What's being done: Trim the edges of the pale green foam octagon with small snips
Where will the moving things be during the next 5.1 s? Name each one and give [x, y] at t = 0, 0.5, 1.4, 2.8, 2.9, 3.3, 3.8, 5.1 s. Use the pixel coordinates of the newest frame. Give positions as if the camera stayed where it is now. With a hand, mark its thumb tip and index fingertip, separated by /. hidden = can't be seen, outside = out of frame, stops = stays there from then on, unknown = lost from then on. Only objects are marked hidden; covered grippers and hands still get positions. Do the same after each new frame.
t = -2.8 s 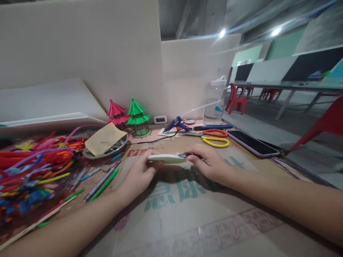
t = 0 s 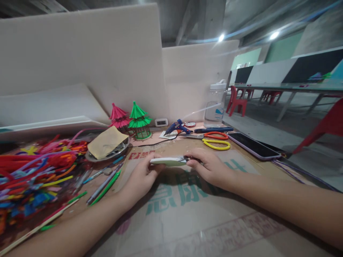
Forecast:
right hand: [187, 161]/[182, 160] [187, 160]/[182, 159] [186, 162]/[181, 160] [185, 158]/[185, 160] [185, 158]/[185, 162] [190, 157]/[181, 151] [187, 164]/[181, 160] [187, 158]/[180, 152]

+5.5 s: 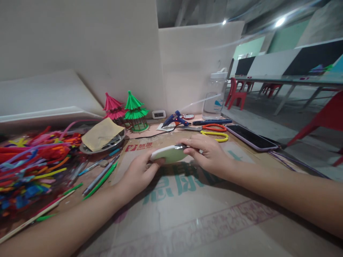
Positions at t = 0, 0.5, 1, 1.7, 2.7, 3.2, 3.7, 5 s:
left hand: [161, 159]/[162, 162] [161, 161]/[164, 161] [163, 160]/[165, 159] [162, 161]/[165, 160] [163, 154]/[163, 151] [163, 157]/[164, 155] [163, 158]/[165, 156] [159, 155]/[162, 150]
right hand: [184, 149]/[177, 145] [181, 153]/[175, 145] [183, 149]/[176, 146] [181, 152]/[174, 145] [185, 145]/[177, 138] [185, 148]/[177, 142] [184, 148]/[178, 146] [186, 149]/[179, 145]

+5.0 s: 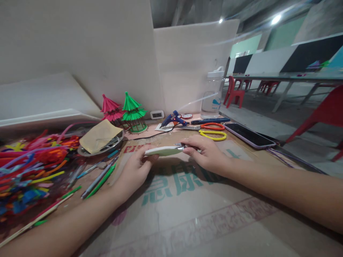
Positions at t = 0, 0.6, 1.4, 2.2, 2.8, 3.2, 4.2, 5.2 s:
pale green foam octagon: [164, 151] [165, 153] [164, 155] [154, 146] [153, 146] [155, 147] [153, 146] [148, 142]
small snips with pink handles: [185, 146] [185, 147] [182, 151] [194, 147] hidden hidden [176, 143] hidden
left hand: [157, 156]/[160, 151] [159, 156]/[161, 155] [156, 158]/[162, 157] [146, 148]/[147, 144] [147, 147]/[148, 143] [149, 149]/[148, 145] [150, 148]/[150, 143] [148, 141]/[148, 136]
right hand: [184, 148]/[177, 145] [183, 148]/[177, 148] [180, 152]/[174, 152] [185, 150]/[176, 150] unknown

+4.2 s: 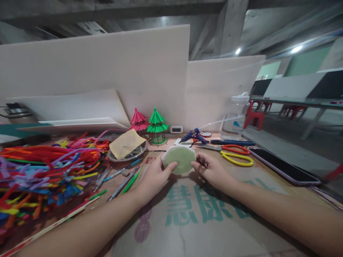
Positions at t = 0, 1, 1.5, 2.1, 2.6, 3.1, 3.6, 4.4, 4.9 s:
pale green foam octagon: [179, 160] [173, 155] [175, 157] [182, 161] [183, 163] [184, 164] [184, 165] [185, 166] [186, 167]
small snips with pink handles: [202, 161] hidden hidden [210, 155] [205, 157] [203, 162] [202, 163] [216, 159] [212, 168]
left hand: [177, 162]/[176, 157] [174, 155]/[172, 149] [174, 156]/[172, 149] [176, 164]/[178, 161] [176, 167]/[178, 161] [177, 168]/[179, 165] [177, 168]/[179, 165] [175, 169]/[179, 167] [176, 172]/[182, 170]

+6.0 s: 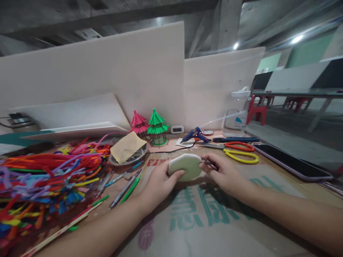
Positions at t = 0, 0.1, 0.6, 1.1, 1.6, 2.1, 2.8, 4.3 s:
small snips with pink handles: [209, 164] [208, 154] [206, 159] [206, 162] [205, 163] [206, 163] [206, 163] [205, 169]
left hand: [183, 171]/[184, 166] [181, 170]/[183, 167] [180, 168]/[182, 165] [181, 169]/[183, 166] [182, 169]/[184, 167] [182, 168]/[184, 167] [182, 169]/[183, 167] [177, 174]/[186, 168]
right hand: [201, 162]/[197, 161] [204, 159]/[198, 154] [209, 161]/[199, 158] [208, 163]/[198, 160] [208, 164]/[199, 162] [208, 165]/[198, 161] [208, 166]/[197, 160] [207, 172]/[196, 166]

